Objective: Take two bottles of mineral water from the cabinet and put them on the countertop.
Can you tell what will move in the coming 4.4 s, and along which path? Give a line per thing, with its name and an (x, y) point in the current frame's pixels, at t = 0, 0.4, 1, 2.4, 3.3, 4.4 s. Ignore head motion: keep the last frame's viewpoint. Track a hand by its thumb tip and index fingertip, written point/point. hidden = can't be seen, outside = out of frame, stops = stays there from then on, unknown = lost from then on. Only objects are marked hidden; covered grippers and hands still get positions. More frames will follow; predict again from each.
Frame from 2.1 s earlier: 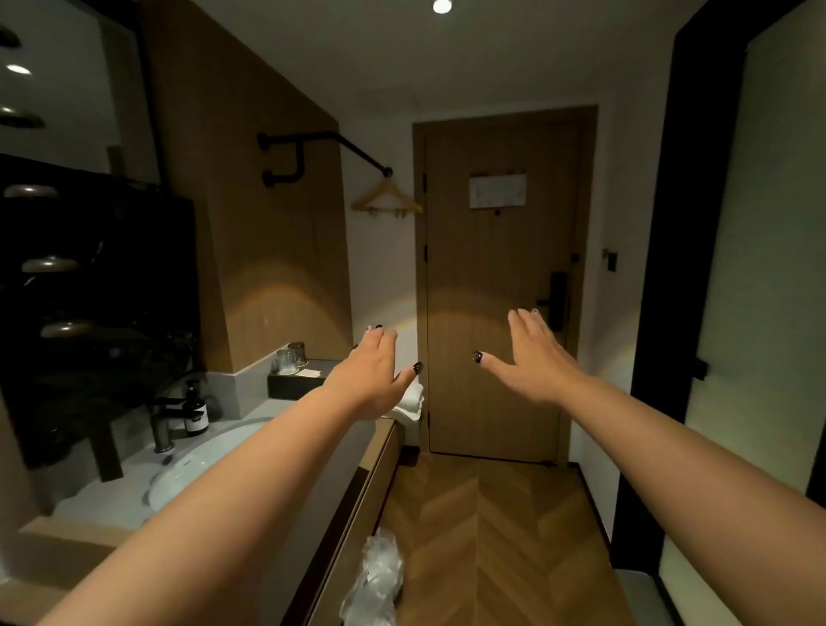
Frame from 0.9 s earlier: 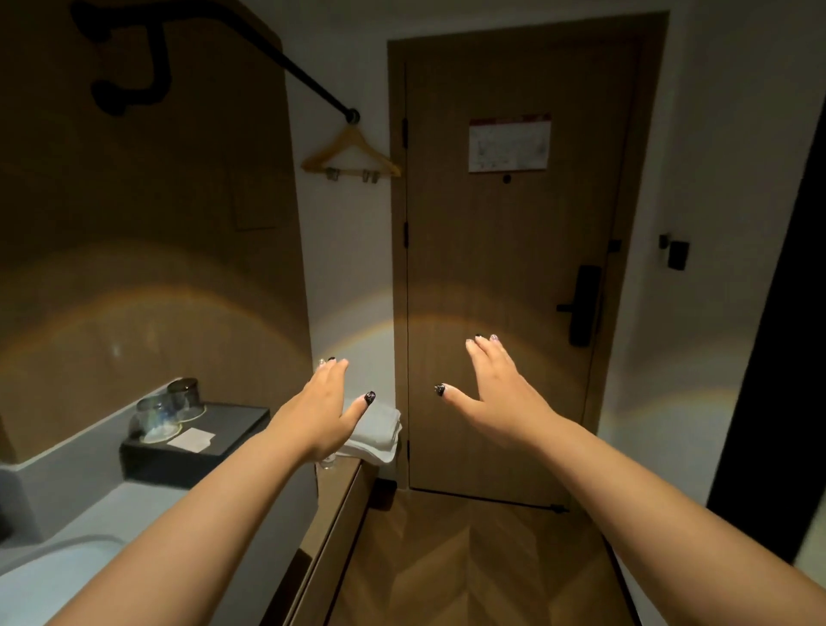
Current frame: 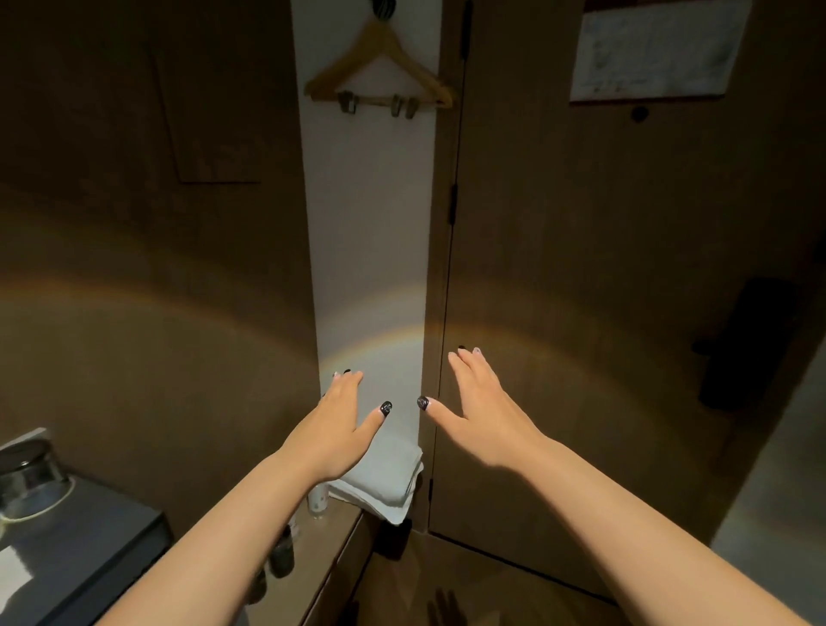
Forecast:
clear water bottle with white and red label: hidden hidden hidden (286, 489) (276, 472) (294, 476)
left hand: (387, 402)/(362, 362) (360, 386)/(336, 365) (306, 381)/(290, 386) (281, 487)/(267, 489) (258, 458)/(263, 462) (283, 466)/(288, 470)
right hand: (423, 395)/(450, 346) (389, 372)/(400, 341) (331, 371)/(339, 356) (311, 467)/(297, 453) (305, 495)/(294, 484) (312, 475)/(311, 462)

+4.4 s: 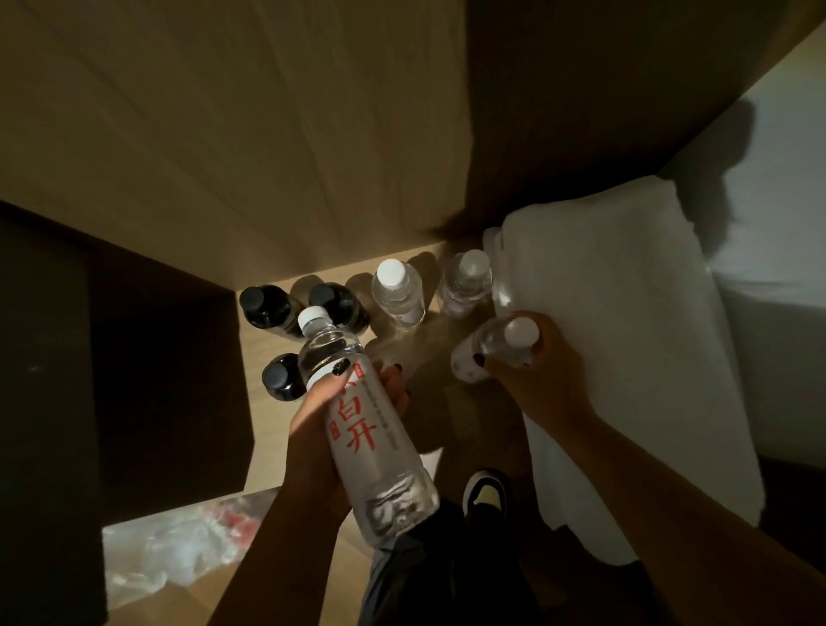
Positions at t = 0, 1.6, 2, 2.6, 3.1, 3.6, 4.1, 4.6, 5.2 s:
clear water bottle with white and red label: (490, 348) hidden (619, 496) outside hidden hidden hidden hidden hidden

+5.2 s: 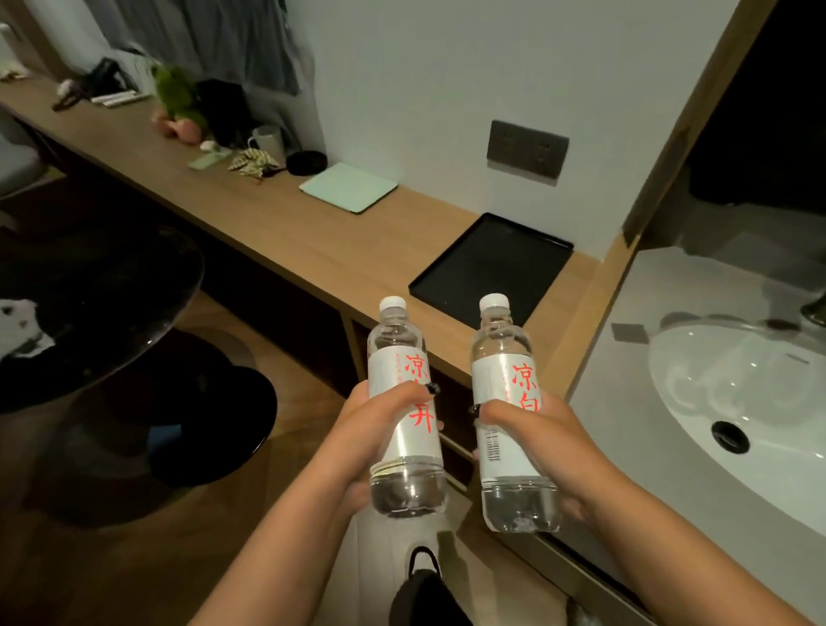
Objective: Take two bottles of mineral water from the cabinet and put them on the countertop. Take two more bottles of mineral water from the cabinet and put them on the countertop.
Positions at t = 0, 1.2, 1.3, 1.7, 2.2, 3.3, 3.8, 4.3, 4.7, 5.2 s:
clear water bottle with white and red label: (403, 410) (344, 196) (352, 186) (375, 157) (397, 144) (407, 166) (398, 167) (398, 167) (398, 167) hidden
clear water bottle with white and red label: (510, 416) (404, 213) (412, 204) (431, 172) (434, 166) (444, 187) stops
left hand: (432, 399)/(411, 383) (361, 184)/(367, 200) (366, 171)/(372, 191) (386, 148)/(388, 158) (405, 157)/(406, 144) (409, 176)/(417, 168) (409, 125)/(427, 101) (413, 103)/(441, 79) (409, 144)/(455, 116) (376, 279)/(460, 246)
right hand: (472, 415)/(487, 395) (390, 194)/(399, 204) (398, 185)/(408, 196) (415, 162)/(428, 166) (412, 164)/(443, 156) (423, 184)/(457, 179) (417, 140)/(458, 125) (420, 129)/(472, 109) (415, 159)/(486, 139) (340, 338)/(459, 385)

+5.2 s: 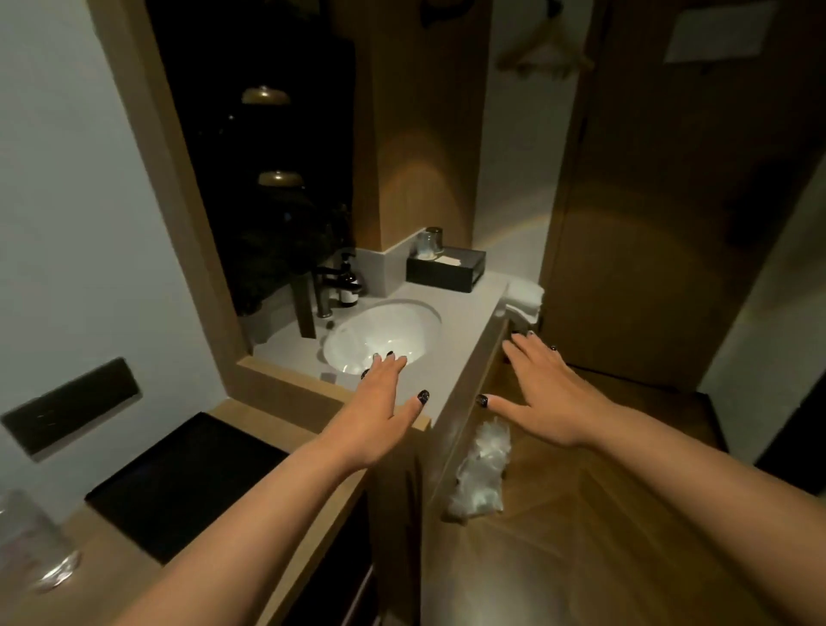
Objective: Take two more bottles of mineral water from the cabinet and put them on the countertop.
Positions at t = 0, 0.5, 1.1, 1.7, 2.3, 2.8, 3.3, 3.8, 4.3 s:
left hand: (426, 392)/(407, 346) (512, 350)/(498, 319) (535, 286)/(526, 269) (575, 261)/(559, 250) (545, 247)/(531, 242) (525, 239)/(513, 237) (513, 244)/(501, 245) (480, 267)/(468, 267) (468, 287)/(459, 285)
right hand: (480, 394)/(501, 331) (559, 357)/(579, 321) (566, 283)/(580, 267) (608, 255)/(612, 244) (572, 241)/(572, 234) (548, 236)/(545, 231) (528, 235)/(521, 232) (496, 259)/(494, 263) (486, 285)/(481, 287)

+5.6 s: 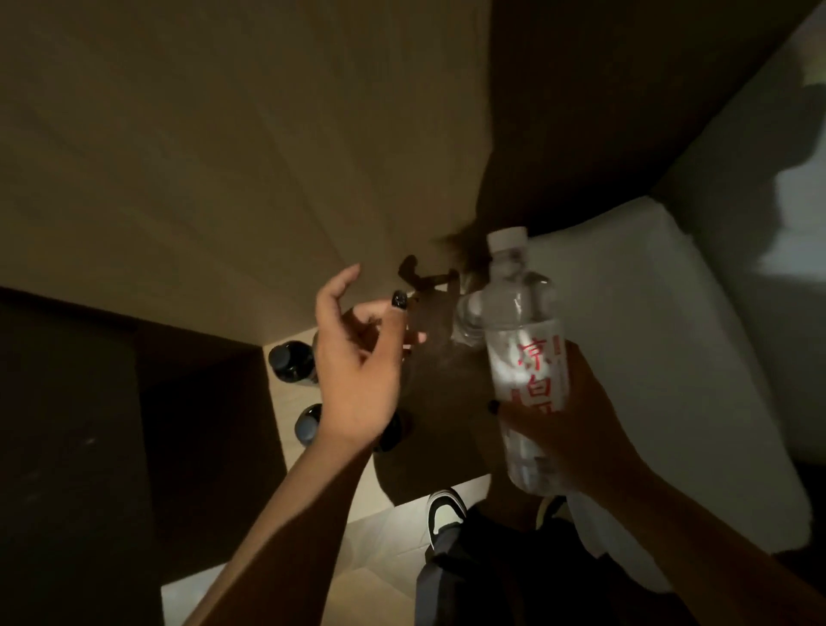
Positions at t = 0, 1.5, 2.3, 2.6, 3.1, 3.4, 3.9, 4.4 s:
clear water bottle with white and red label: (528, 368) (697, 391) hidden hidden hidden hidden hidden hidden
clear water bottle with white and red label: (470, 319) (371, 325) hidden hidden hidden hidden hidden hidden
left hand: (398, 306)/(365, 264) (298, 242)/(339, 273) unknown
right hand: (491, 408)/(521, 354) (643, 485)/(664, 420) unknown

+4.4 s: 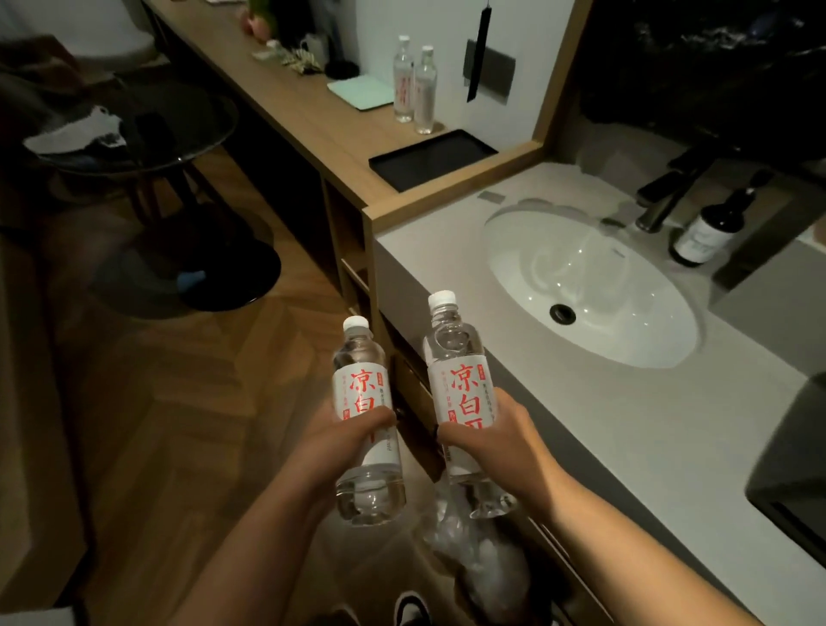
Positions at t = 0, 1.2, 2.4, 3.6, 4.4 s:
clear water bottle with white and red label: (463, 404) (347, 132) (388, 75) (394, 94) (380, 74)
clear water bottle with white and red label: (365, 421) (303, 133) (356, 55) (375, 66) (353, 36)
left hand: (395, 414)/(377, 403) (320, 136)/(318, 145) (369, 65)/(366, 66) (375, 88)/(386, 71) (373, 29)/(392, 14)
right hand: (430, 429)/(453, 396) (332, 130)/(346, 132) (376, 79)/(392, 80) (380, 97)/(403, 100) (377, 72)/(408, 67)

